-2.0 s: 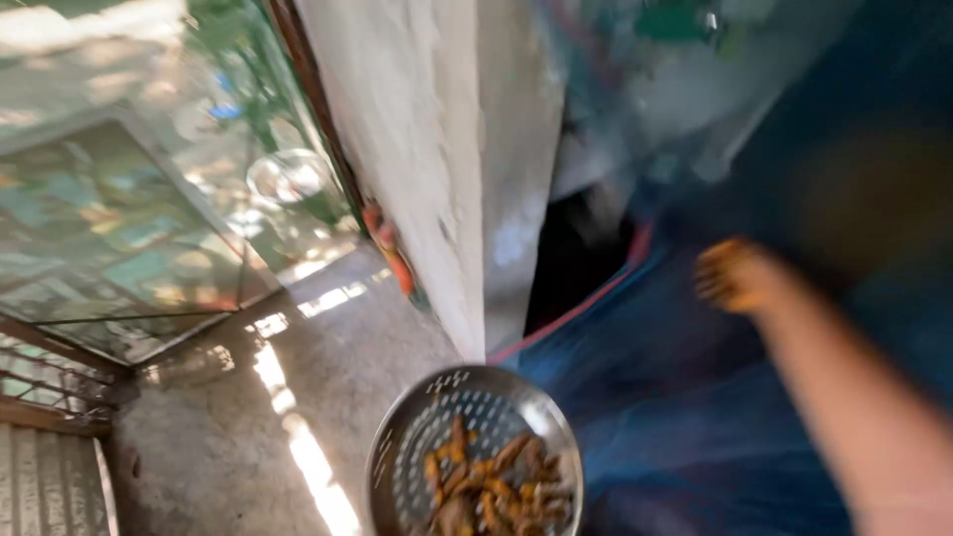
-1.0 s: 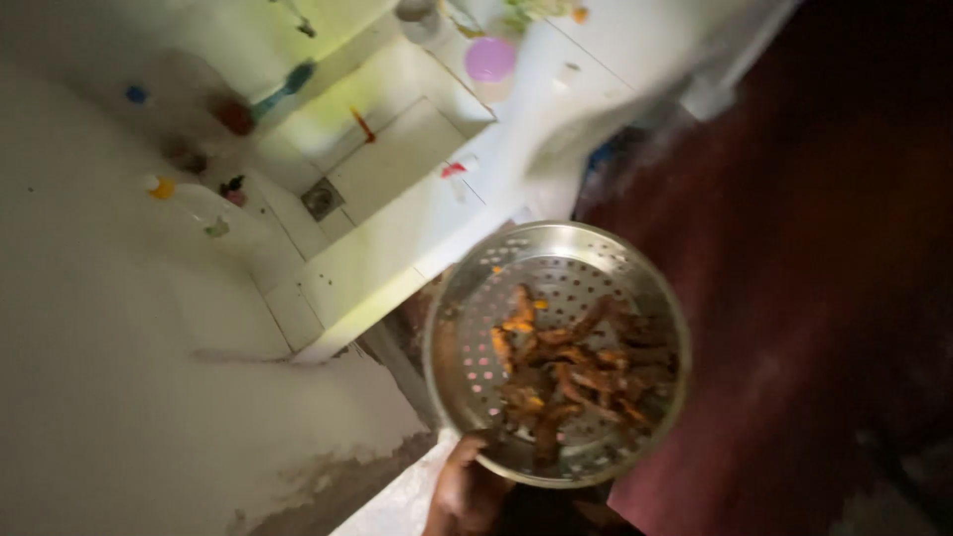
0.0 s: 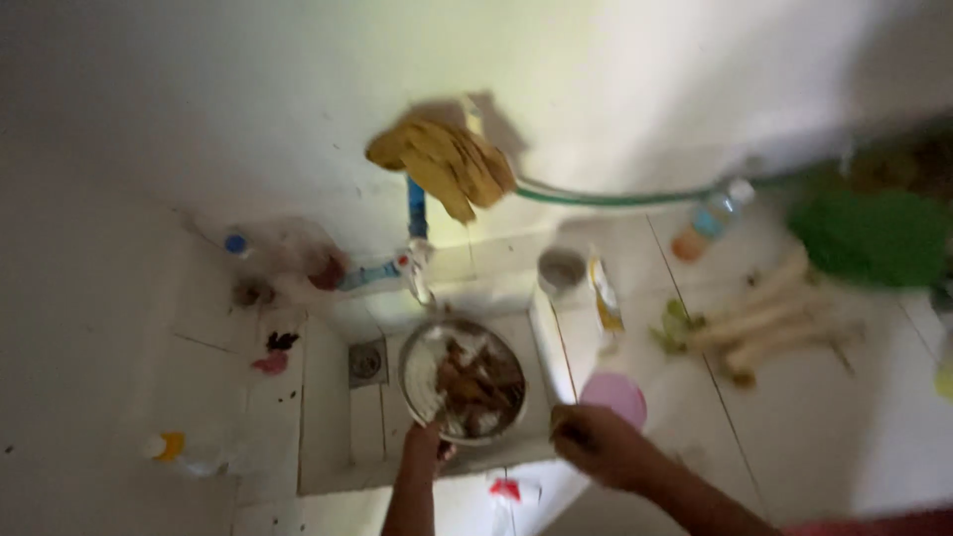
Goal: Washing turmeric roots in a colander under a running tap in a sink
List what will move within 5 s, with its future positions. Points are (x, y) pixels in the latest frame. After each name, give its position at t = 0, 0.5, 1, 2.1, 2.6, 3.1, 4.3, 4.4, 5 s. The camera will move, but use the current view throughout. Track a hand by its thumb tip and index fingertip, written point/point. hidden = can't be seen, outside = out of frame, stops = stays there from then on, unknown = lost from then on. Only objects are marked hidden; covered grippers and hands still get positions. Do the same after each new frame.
round steel colander: (462, 381) (550, 401) stops
bunch of turmeric roots: (476, 386) (542, 410) stops
left hand: (443, 416)/(441, 417) (562, 380)/(533, 297) (610, 289)/(563, 222) (551, 339)/(553, 344) (573, 315)/(577, 331) (531, 331)/(540, 327) (532, 324)/(546, 342) (545, 336)/(557, 334) (569, 351)/(560, 360)
right hand: (556, 444)/(561, 445) (589, 430)/(589, 429) (546, 404)/(539, 392) (534, 345)/(548, 336) (543, 330)/(545, 323) (524, 367)/(521, 367) (522, 353)/(535, 329) (523, 351)/(527, 331) (542, 337)/(550, 319)

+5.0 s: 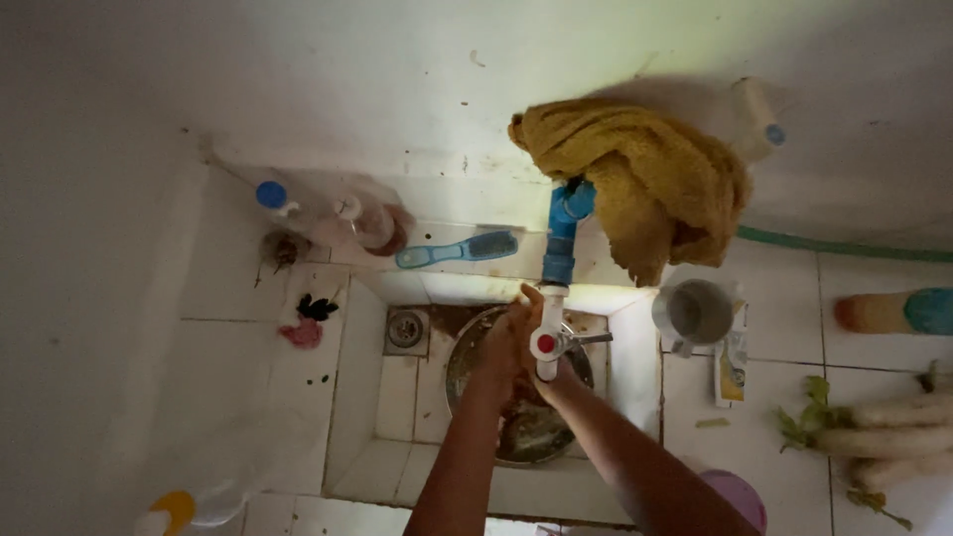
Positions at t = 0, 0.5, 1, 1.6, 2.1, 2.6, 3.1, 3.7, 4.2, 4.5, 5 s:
left hand: (536, 330)/(523, 337) (531, 347)/(522, 342) (524, 337)/(524, 348) (519, 341)/(532, 334) (525, 324)/(528, 326) (545, 315)/(541, 323) (546, 341)/(541, 320) (521, 333)/(540, 338) (526, 362)/(531, 344) (512, 399)/(534, 377) (502, 419)/(510, 403)
right hand: (507, 322)/(513, 297) (510, 318)/(512, 279) (508, 389)/(503, 369) (519, 404)/(500, 387) (501, 374)/(500, 374) (499, 392)/(502, 399) (531, 395)/(539, 401) (532, 414)/(546, 427) (524, 423)/(543, 433) (512, 458)/(526, 480) (520, 495)/(517, 512)

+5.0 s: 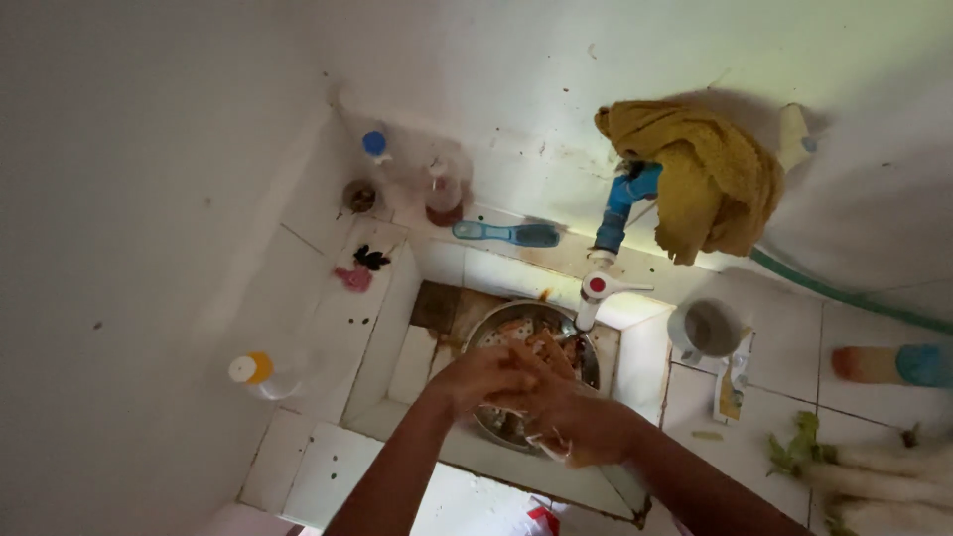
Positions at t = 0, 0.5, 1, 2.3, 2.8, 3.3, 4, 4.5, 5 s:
bunch of turmeric roots: (539, 354) (539, 354) (539, 354) (539, 354) (539, 354) (539, 354) (539, 354) (518, 350) (511, 353)
left hand: (533, 376)/(538, 369) (544, 384)/(546, 388) (527, 391)/(540, 363) (552, 411)/(567, 391) (562, 410)/(564, 400) (568, 344)/(571, 334) (550, 286)/(555, 295) (473, 349)/(466, 357) (463, 360)/(460, 338)
right hand: (541, 439)/(539, 449) (541, 436)/(536, 444) (531, 439)/(553, 455) (593, 484)/(618, 480) (576, 481)/(605, 487) (570, 410)/(567, 417) (549, 340)/(536, 334) (517, 392)/(532, 329) (522, 350)/(504, 334)

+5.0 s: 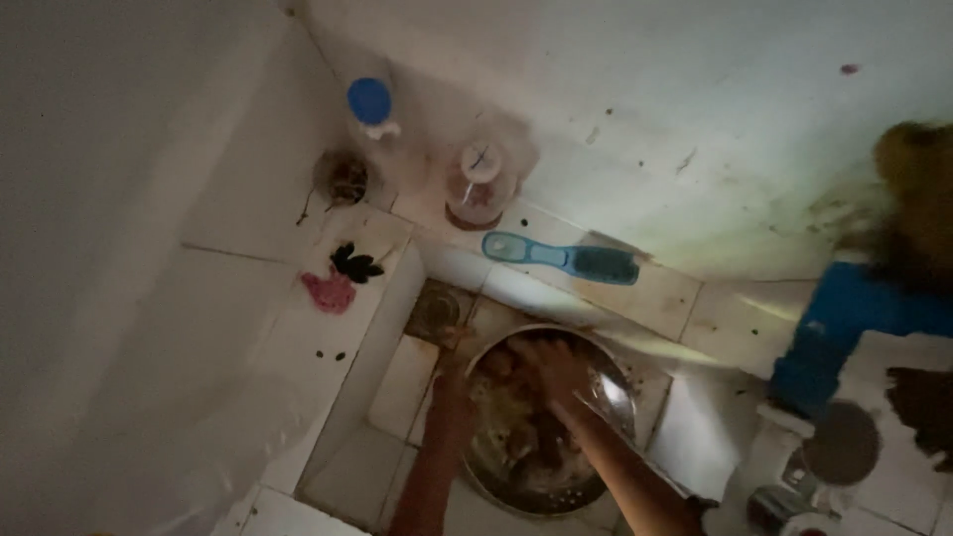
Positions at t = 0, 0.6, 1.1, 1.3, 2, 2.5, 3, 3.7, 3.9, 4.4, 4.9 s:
bunch of turmeric roots: (532, 405) (552, 381) (538, 396) (540, 384) (552, 389) (539, 408) (559, 389) (570, 394) (565, 386) (594, 417) (562, 405)
left hand: (467, 396)/(466, 363) (554, 373)/(537, 347) (457, 328)/(449, 305) (483, 345)/(470, 315) (576, 369)/(553, 360) (520, 443)/(512, 385) (542, 408)/(548, 377) (560, 373)/(548, 359) (593, 390)/(585, 348) (616, 432)/(598, 376) (548, 365)/(530, 352)
right hand: (537, 373)/(519, 349) (555, 374)/(548, 329) (520, 394)/(507, 376) (515, 394)/(512, 365) (571, 354)/(560, 343) (555, 401)/(528, 369) (553, 421)/(557, 397) (574, 387)/(568, 371) (577, 374)/(575, 342) (598, 393)/(580, 348) (550, 356)/(549, 364)

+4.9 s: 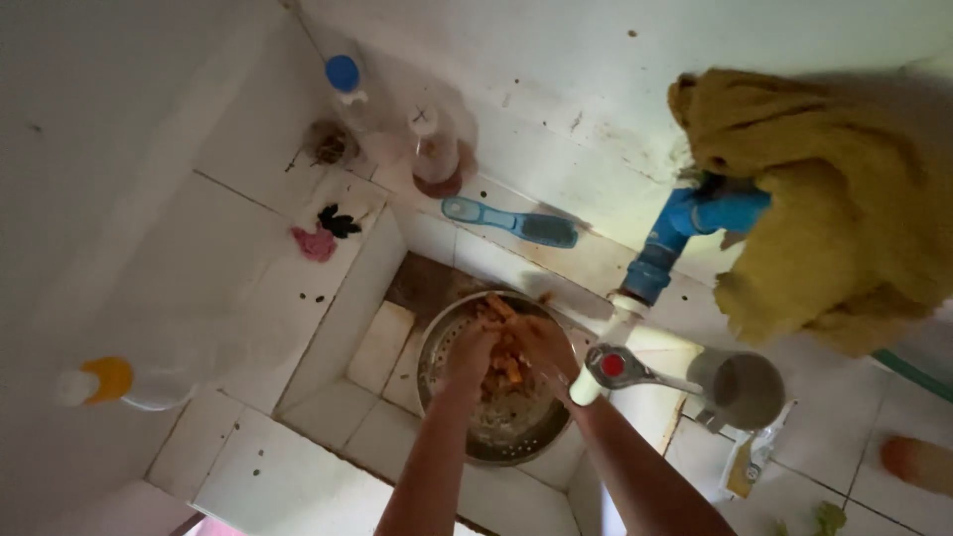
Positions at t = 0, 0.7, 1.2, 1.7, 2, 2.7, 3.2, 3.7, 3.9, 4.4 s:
round steel colander: (499, 377) (499, 377) (499, 377) (499, 377) (499, 377) (475, 375) (508, 379) (568, 423) (582, 427) (561, 430)
bunch of turmeric roots: (506, 357) (507, 345) (513, 340) (509, 339) (508, 336) (503, 358) (546, 381) (572, 414) (598, 419) (577, 431)
left hand: (501, 327)/(489, 320) (481, 328)/(487, 327) (518, 306)/(533, 317) (514, 325)/(548, 344) (546, 339)/(542, 319) (542, 354)/(526, 326) (551, 406)/(544, 344) (495, 389)/(520, 341) (556, 393)/(583, 337) (588, 368)/(588, 360)
right hand: (506, 323)/(508, 334) (500, 309)/(506, 317) (533, 331)/(526, 326) (540, 302)/(545, 336) (523, 329)/(512, 340) (543, 359)/(550, 346) (597, 390)/(592, 364) (675, 468)/(656, 417) (681, 477)/(664, 432) (665, 476)/(643, 434)

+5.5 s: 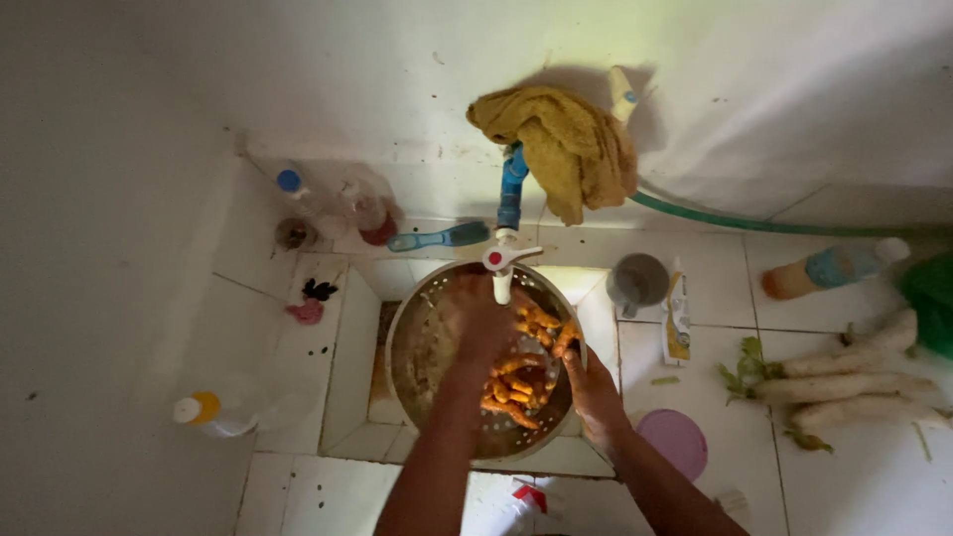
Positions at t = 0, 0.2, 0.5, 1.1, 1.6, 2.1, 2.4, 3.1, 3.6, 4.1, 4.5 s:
round steel colander: (485, 362) (499, 348) (488, 344) (474, 345) (477, 356) (483, 374) (499, 364) (490, 366) (509, 363) (475, 372) (494, 360)
bunch of turmeric roots: (524, 366) (538, 363) (514, 358) (509, 371) (509, 353) (521, 345) (539, 340) (491, 355) (487, 334) (487, 346) (478, 357)
left hand: (511, 298)/(498, 285) (540, 339)/(519, 302) (479, 285)/(479, 288) (512, 326)/(496, 290) (469, 373)/(453, 316) (483, 307)/(452, 282) (520, 340)/(494, 305) (441, 413)/(434, 406) (452, 420)/(454, 409) (436, 421)/(429, 419) (448, 418)/(450, 390)
right hand: (568, 349)/(557, 337) (577, 341)/(571, 331) (566, 331)/(560, 324) (552, 323)/(543, 315) (561, 317)/(544, 311) (558, 330)/(549, 327) (571, 324)/(560, 317) (554, 303)/(549, 296) (458, 365)/(435, 326) (490, 303)/(489, 286) (457, 397)/(429, 355)

